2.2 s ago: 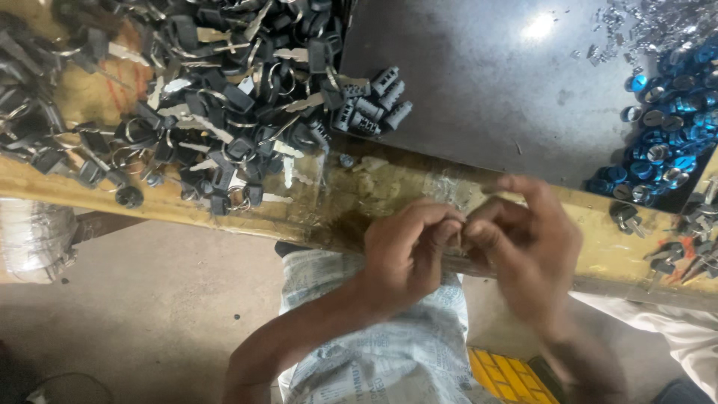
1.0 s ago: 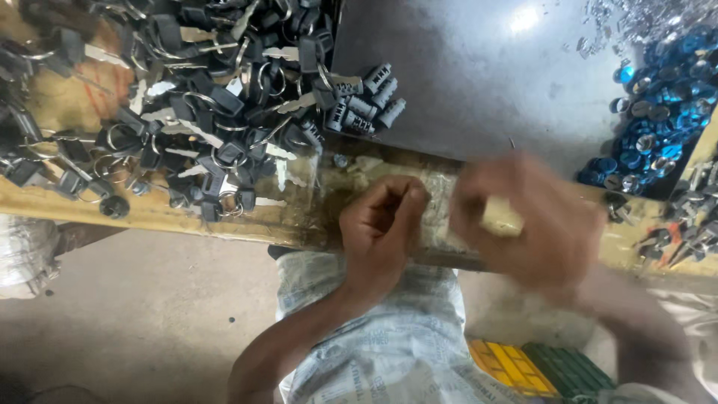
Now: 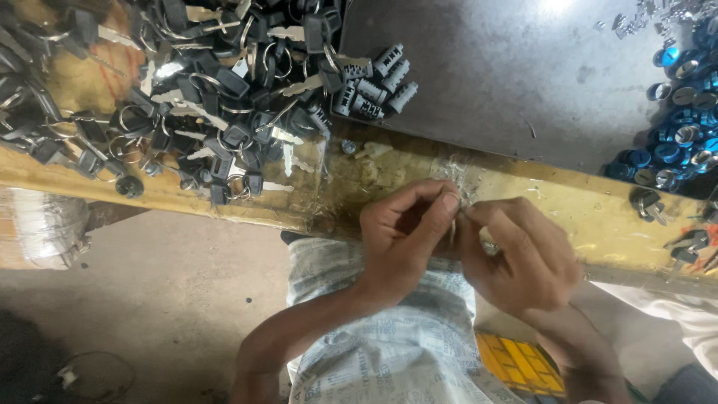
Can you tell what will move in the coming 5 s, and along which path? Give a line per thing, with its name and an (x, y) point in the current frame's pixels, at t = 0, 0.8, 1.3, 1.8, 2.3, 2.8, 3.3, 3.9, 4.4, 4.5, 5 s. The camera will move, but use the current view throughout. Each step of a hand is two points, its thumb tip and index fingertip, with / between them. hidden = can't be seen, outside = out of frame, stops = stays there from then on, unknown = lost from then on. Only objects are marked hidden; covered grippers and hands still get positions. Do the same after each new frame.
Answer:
grey lock cylinder: (403, 97) (403, 97) (403, 97) (403, 97) (464, 87) (465, 214) (458, 219) (446, 219) (458, 219) (458, 218) (448, 195)
tiny metal lock shutter: (462, 206) (443, 190) (411, 175) (408, 175) (406, 175) (454, 199) (452, 206) (441, 207) hidden hidden hidden
left hand: (446, 202)/(460, 196) (436, 196)/(447, 199) (404, 187)/(415, 186) (398, 178)/(407, 182) (398, 176)/(404, 184) (441, 207)/(440, 226) (443, 212)/(437, 220) (430, 214)/(426, 219) (468, 231)/(453, 204) (469, 234)/(456, 210) (439, 194)/(447, 188)
right hand: (468, 205)/(478, 203) (452, 200)/(458, 189) (430, 189)/(427, 175) (431, 97)/(433, 78) (486, 104)/(473, 88) (472, 214)/(464, 194) (482, 221)/(463, 202) (478, 224)/(454, 204) (470, 230)/(466, 199) (470, 234)/(473, 198) (679, 76)/(689, 77)

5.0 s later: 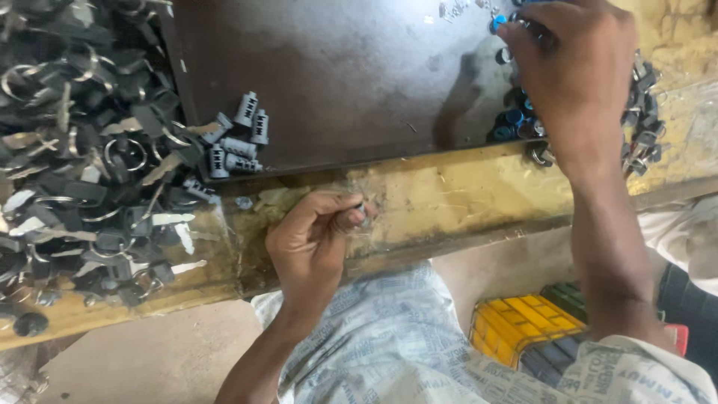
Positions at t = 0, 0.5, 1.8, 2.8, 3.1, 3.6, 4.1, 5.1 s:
grey lock cylinder: (359, 211) (358, 206) (406, 218) (392, 211) (387, 209) (387, 214) (404, 220) (372, 200)
pair of black-headed keys on a ring: (542, 155) (542, 155) (542, 155) (458, 192) (419, 203) (472, 197) (432, 214) (408, 199)
blue metal lock cap: (497, 22) (497, 22) (405, 215) (399, 207) (393, 206) (398, 210) (409, 216) (384, 197)
left hand: (355, 211)/(358, 204) (355, 211)/(356, 204) (423, 224)/(414, 213) (413, 214)/(408, 200) (409, 214)/(404, 199) (404, 217)/(405, 201) (409, 220)/(414, 203) (385, 205)/(377, 184)
right hand: (513, 38)/(521, 37) (467, 78)/(471, 65) (472, 222)/(476, 207) (479, 180)/(466, 160) (441, 201)/(430, 186) (471, 189)/(450, 192) (436, 221)/(445, 224) (429, 26)/(433, 33)

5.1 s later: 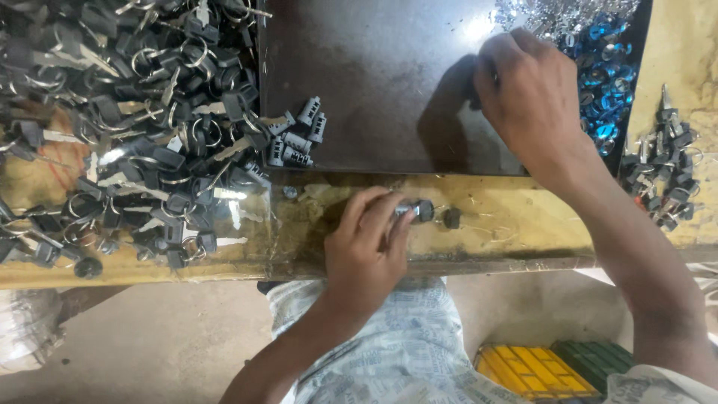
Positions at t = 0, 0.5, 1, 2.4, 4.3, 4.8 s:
tiny metal lock shutter: hidden hidden hidden (417, 233) (363, 204) (419, 236)
left hand: (415, 216)/(410, 197) (423, 235)/(427, 217) (368, 213)/(373, 215) (411, 239)/(411, 238) (359, 208)/(367, 211) (406, 233)/(420, 235)
right hand: (479, 62)/(482, 69) (440, 225)/(440, 215) (471, 77)/(469, 81) (429, 231)/(430, 226) unknown

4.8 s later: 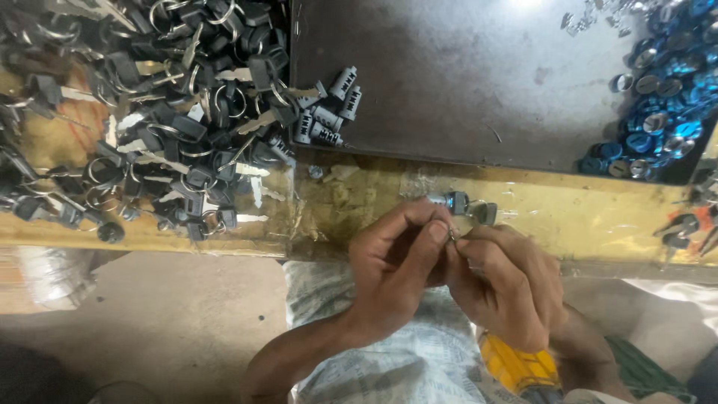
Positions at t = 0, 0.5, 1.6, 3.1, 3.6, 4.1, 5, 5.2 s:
grey lock cylinder: (343, 82) (343, 82) (343, 82) (453, 239) (435, 244) (417, 231) (403, 219) (406, 213)
tiny metal lock shutter: (452, 233) (448, 224) (377, 195) (442, 230) hidden hidden hidden hidden
left hand: (437, 228)/(453, 232) (434, 223)/(448, 225) (370, 198)/(378, 205) (436, 240)/(434, 245) (418, 246)/(413, 249) (420, 241)/(413, 227) (405, 218)/(405, 211) (406, 213)/(408, 205)
right hand: (456, 227)/(476, 231) (464, 223)/(469, 220) (375, 80)/(367, 69) (447, 240)/(453, 217) (428, 250)/(434, 231) (411, 253)/(437, 226) (593, 122)/(586, 120) (615, 115)/(610, 109)

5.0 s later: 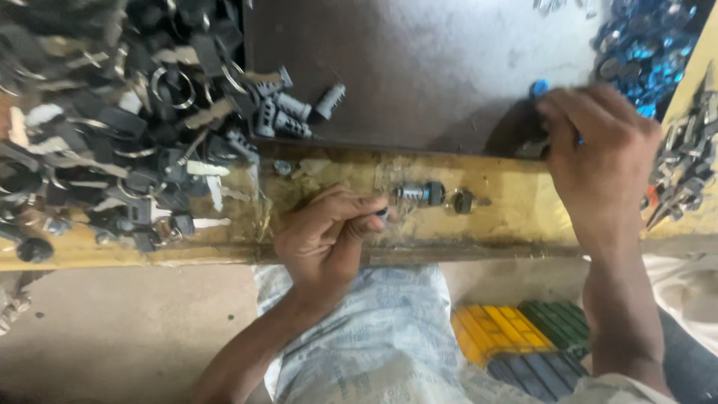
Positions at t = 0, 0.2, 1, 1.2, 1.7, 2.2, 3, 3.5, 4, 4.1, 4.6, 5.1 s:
grey lock cylinder: (409, 193) (409, 193) (409, 193) (409, 193) (409, 193) (421, 187) (448, 196) (433, 212) hidden hidden hidden hidden
grey lock cylinder: (380, 213) (383, 207) (434, 270) (431, 263) (423, 244) (398, 227) (388, 230) (399, 180) hidden hidden hidden hidden
pair of black-headed keys on a ring: (450, 198) (450, 198) (450, 198) (450, 198) (450, 198) (458, 204) (437, 221) (437, 166) hidden hidden hidden hidden
blue metal lock cap: (426, 193) (426, 193) (426, 193) (426, 193) (426, 193) (432, 189) (443, 201) (438, 197) hidden hidden hidden hidden
blue metal lock cap: (538, 88) (538, 89) (441, 269) (422, 278) (431, 242) (406, 226) (396, 229) (412, 176) hidden hidden hidden hidden
left hand: (382, 212)/(382, 204) (382, 207)/(384, 198) (437, 263)/(436, 263) (431, 271)/(427, 263) (442, 248)/(445, 233) (412, 235)/(418, 216) (383, 225)/(402, 209) (393, 207)/(406, 210) (371, 198)/(384, 211) (371, 199)/(384, 212) (371, 196)/(386, 209) (385, 196)/(395, 208)
right hand: (561, 106)/(555, 105) (583, 99)/(578, 93) (453, 272)/(454, 264) (419, 307)/(430, 269) (440, 250)/(456, 236) (469, 216)/(467, 192) (418, 217)/(437, 227) (461, 148)/(452, 115) unknown

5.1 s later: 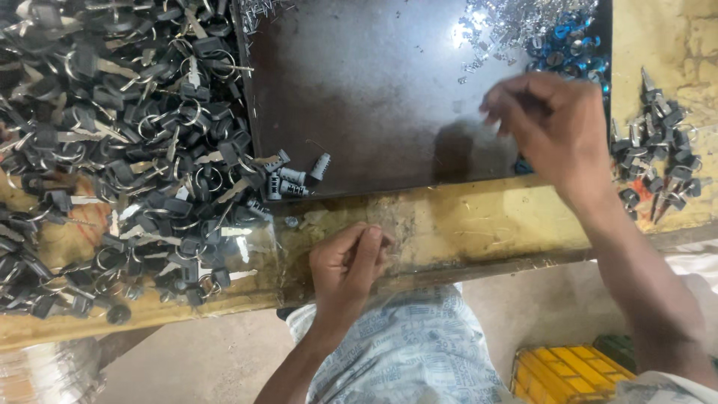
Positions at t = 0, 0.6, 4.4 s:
left hand: (380, 232)/(393, 242) (390, 234)/(400, 243) (377, 228)/(383, 229)
right hand: (490, 105)/(481, 105) (421, 188)/(408, 179) (339, 103)/(343, 90)

